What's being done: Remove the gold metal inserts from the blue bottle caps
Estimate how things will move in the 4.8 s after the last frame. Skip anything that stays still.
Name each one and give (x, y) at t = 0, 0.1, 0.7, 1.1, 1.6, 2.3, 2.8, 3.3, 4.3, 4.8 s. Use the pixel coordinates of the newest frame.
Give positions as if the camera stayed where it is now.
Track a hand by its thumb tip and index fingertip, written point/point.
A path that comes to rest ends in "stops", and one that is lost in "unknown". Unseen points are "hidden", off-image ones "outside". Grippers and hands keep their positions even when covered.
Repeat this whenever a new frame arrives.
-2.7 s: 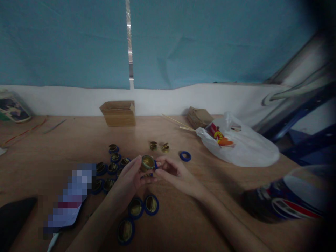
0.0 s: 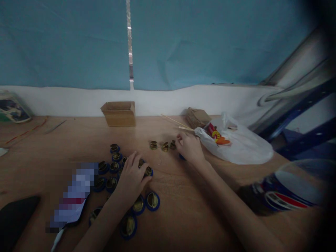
gold metal insert: (148, 171) (147, 170) (148, 167) (147, 166) (153, 163) (155, 165) (154, 164) (157, 166) (155, 168) (154, 168)
blue bottle cap ring: (149, 172) (148, 172) (150, 166) (148, 165) (153, 159) (153, 161) (152, 160) (154, 160) (153, 164) (153, 165)
left hand: (148, 174)/(150, 166) (149, 173)/(149, 167) (149, 171)/(150, 160) (146, 168)/(148, 164) (152, 165)/(153, 159) (156, 167)/(153, 160) (156, 169)/(156, 155) (159, 174)/(160, 156) (158, 177)/(162, 163) (157, 176)/(162, 163)
right hand: (178, 140)/(176, 140) (175, 143)/(173, 144) (160, 162)/(159, 166) (159, 165)/(156, 167) (159, 163)/(159, 156) (162, 165)/(159, 159) (162, 165)/(158, 156) (162, 165)/(161, 157) (162, 166)/(159, 163) (161, 165)/(161, 165)

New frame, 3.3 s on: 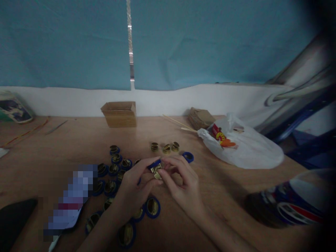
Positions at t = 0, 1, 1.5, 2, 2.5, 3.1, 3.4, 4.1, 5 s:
gold metal insert: (156, 171) (154, 173) (153, 173) (152, 169) (155, 169) (164, 161) (166, 156) (156, 169) (158, 170)
blue bottle cap ring: (154, 165) (153, 168) (153, 169) (151, 171) (154, 170) (140, 163) hidden hidden hidden
left hand: (159, 179)/(160, 160) (158, 182)/(163, 167) (157, 181)/(163, 167) (158, 176)/(160, 169) (153, 170)/(154, 167) (145, 163)/(139, 161) (151, 165)/(151, 169) (151, 164)/(151, 178) (155, 167)/(155, 177)
right hand: (162, 169)/(161, 161) (162, 170)/(159, 167) (162, 169)/(162, 169) (160, 174)/(159, 178) (161, 163)/(161, 168) (167, 155)/(172, 163) (165, 157)/(172, 164) (158, 177)/(158, 182) (158, 172)/(162, 181)

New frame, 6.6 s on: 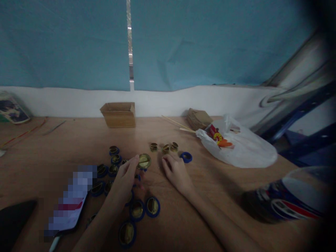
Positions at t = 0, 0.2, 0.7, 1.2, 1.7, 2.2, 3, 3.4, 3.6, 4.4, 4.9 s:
gold metal insert: (144, 161) (145, 162) (151, 166) (158, 166) (169, 156) (167, 157) (164, 155) stops
blue bottle cap ring: (139, 176) (138, 177) (142, 165) (145, 155) (145, 157) (146, 159) (152, 166) (169, 152) (185, 151) (186, 155) (185, 155)
gold metal insert: (152, 206) (152, 206) (152, 206) (152, 206) (152, 206) (152, 206) (152, 206) (152, 206) (152, 206) (153, 205) (154, 187)
blue bottle cap ring: (152, 207) (152, 207) (152, 207) (152, 207) (152, 207) (152, 207) (152, 207) (152, 207) (152, 207) (154, 206) (151, 168)
left hand: (142, 156)/(144, 165) (143, 156)/(145, 166) (148, 161)/(153, 167) (155, 172)/(154, 163) (152, 169)/(154, 164) (150, 170)/(156, 167) (149, 168)/(152, 162) (153, 171)/(157, 166) (164, 193)/(166, 184) (156, 214)/(164, 200) (150, 164)/(149, 159)
right hand: (164, 160)/(161, 162) (161, 163)/(159, 163) (164, 156)/(158, 159) (160, 165)/(155, 169) (169, 159)/(169, 155) (169, 159)/(168, 154) (153, 176)/(152, 159) (168, 160)/(169, 149) (183, 153)/(186, 148) (185, 158)/(189, 153) (154, 179)/(154, 170)

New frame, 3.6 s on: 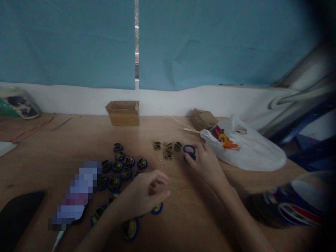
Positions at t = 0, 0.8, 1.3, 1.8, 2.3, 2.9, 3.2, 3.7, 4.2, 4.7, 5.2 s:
gold metal insert: (156, 206) (156, 202) (158, 184) (159, 166) (158, 165) (160, 167) (161, 167) (160, 164) (158, 162) (161, 165) (161, 163)
blue bottle cap ring: (157, 209) (157, 203) (155, 166) (158, 163) (158, 163) (159, 165) (161, 165) (159, 167) (158, 165) (161, 167) (161, 166)
left hand: (168, 191)/(170, 183) (159, 211)/(167, 198) (154, 161)/(152, 157) (159, 164)/(163, 165) (160, 166)/(162, 163) (162, 172)/(163, 166) (159, 171)/(161, 162) (152, 169)/(156, 165) (154, 167)/(151, 165) (154, 169)/(154, 165) (154, 168)/(154, 166)
right hand: (187, 153)/(190, 148) (188, 158)/(192, 153) (158, 177)/(158, 168) (162, 169)/(162, 162) (165, 169)/(164, 163) (167, 170)/(165, 167) (167, 170)/(167, 169) (164, 171)/(163, 167) (164, 169)/(162, 160) (167, 169)/(166, 167) (168, 168)/(166, 167)

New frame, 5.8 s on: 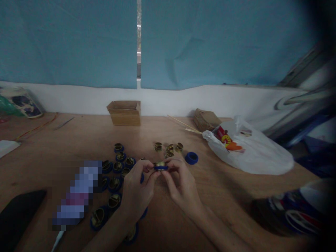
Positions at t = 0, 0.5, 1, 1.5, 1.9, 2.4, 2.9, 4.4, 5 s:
gold metal insert: (161, 165) (161, 166) (161, 167) (159, 166) (162, 159) (164, 151) (154, 160) (159, 167) (162, 168)
blue bottle cap ring: (161, 168) (162, 171) (162, 171) (156, 168) (156, 165) (149, 166) (150, 167) hidden hidden
left hand: (156, 171)/(153, 168) (156, 172)/(154, 171) (155, 172)/(154, 173) (153, 169)/(152, 171) (155, 167)/(151, 168) (152, 161)/(149, 161) (150, 157)/(154, 161) (160, 169)/(161, 163) (159, 168)/(160, 160)
right hand: (166, 171)/(166, 167) (168, 171)/(168, 171) (168, 171)/(167, 171) (162, 168)/(163, 169) (174, 157)/(167, 154) (174, 161)/(168, 152) (163, 181)/(155, 166) (165, 169)/(163, 168) (167, 169)/(160, 161)

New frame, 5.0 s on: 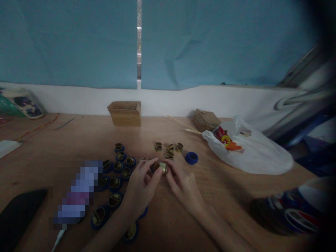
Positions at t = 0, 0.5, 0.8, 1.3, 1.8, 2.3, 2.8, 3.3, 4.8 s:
gold metal insert: (162, 167) (160, 169) (160, 167) (162, 168) (162, 169) (161, 168) (161, 168) (160, 168) (153, 163)
right hand: (167, 169)/(160, 161) (167, 171)/(161, 162) (167, 168)/(162, 169) (167, 165)/(168, 174) (166, 164)/(166, 176) (171, 157)/(172, 172) (169, 159)/(167, 161) (168, 160)/(167, 164) (171, 161)/(171, 169)

